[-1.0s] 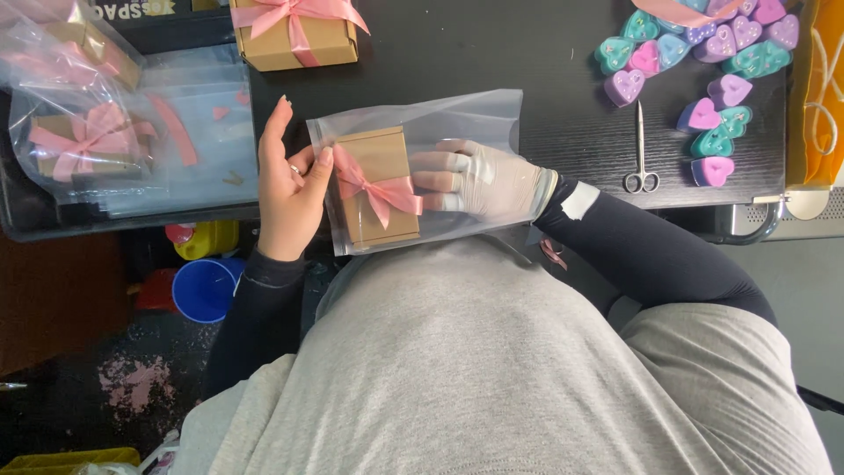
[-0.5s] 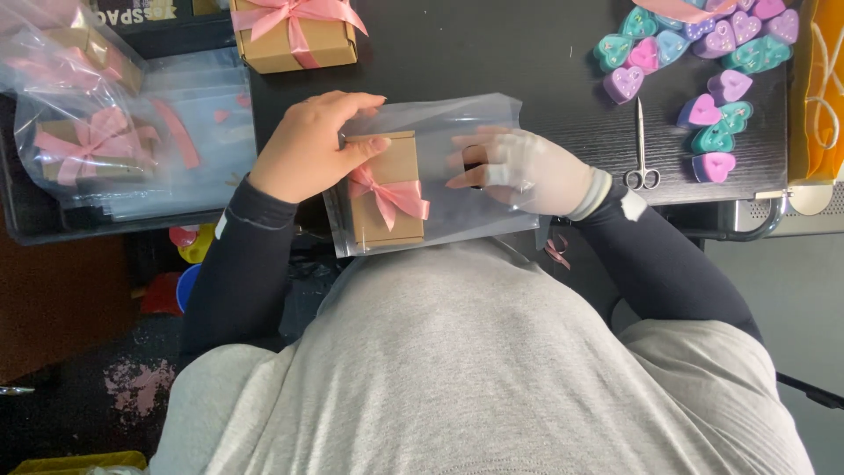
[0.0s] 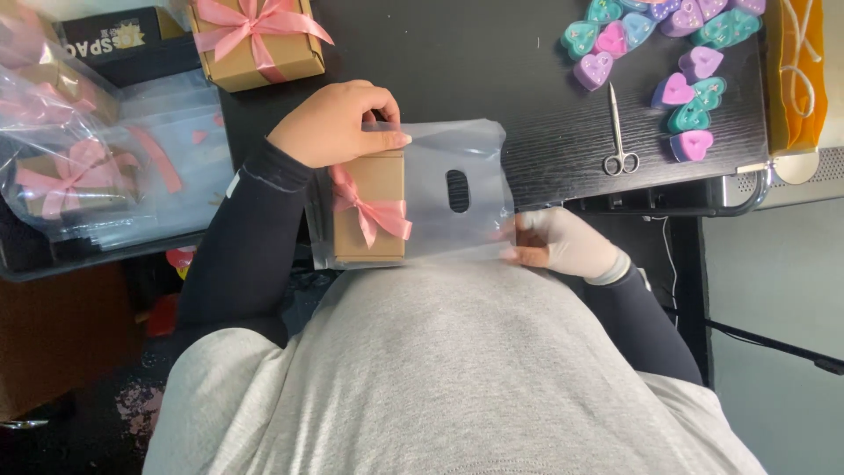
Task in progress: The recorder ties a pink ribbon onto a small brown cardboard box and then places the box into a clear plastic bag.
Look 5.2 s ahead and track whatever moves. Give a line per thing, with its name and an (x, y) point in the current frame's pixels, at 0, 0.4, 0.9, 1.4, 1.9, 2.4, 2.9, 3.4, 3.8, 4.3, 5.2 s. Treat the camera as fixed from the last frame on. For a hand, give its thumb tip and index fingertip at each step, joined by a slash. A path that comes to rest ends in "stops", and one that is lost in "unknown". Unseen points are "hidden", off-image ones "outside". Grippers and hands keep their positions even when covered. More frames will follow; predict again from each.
brown cardboard box with pink ribbon: (369, 206) (396, 182) (468, 151) (461, 140) (449, 134) (443, 123) (440, 121) (454, 125) outside outside outside
clear plastic bag with handle cutout: (411, 193) (429, 146) (480, 108) (469, 94) (457, 85) (440, 76) (438, 74) (459, 66) outside outside outside
left hand: (402, 138)/(389, 122) (405, 105)/(396, 101) (418, 96)/(399, 56) (410, 93)/(405, 88) (379, 144)/(376, 103) (395, 131)/(373, 82) (384, 113)/(373, 87) (395, 107)/(339, 55) (385, 124)/(314, 86) (376, 161)/(336, 127) (283, 150)/(233, 117)
right hand: (509, 253)/(498, 241) (521, 142)/(523, 140) (589, 107)/(574, 97) (510, 128)/(529, 114) (478, 160)/(516, 76) (470, 133)/(504, 69) (494, 116)/(498, 103) (506, 103)/(516, 48) outside outside (496, 57)/(535, 3)

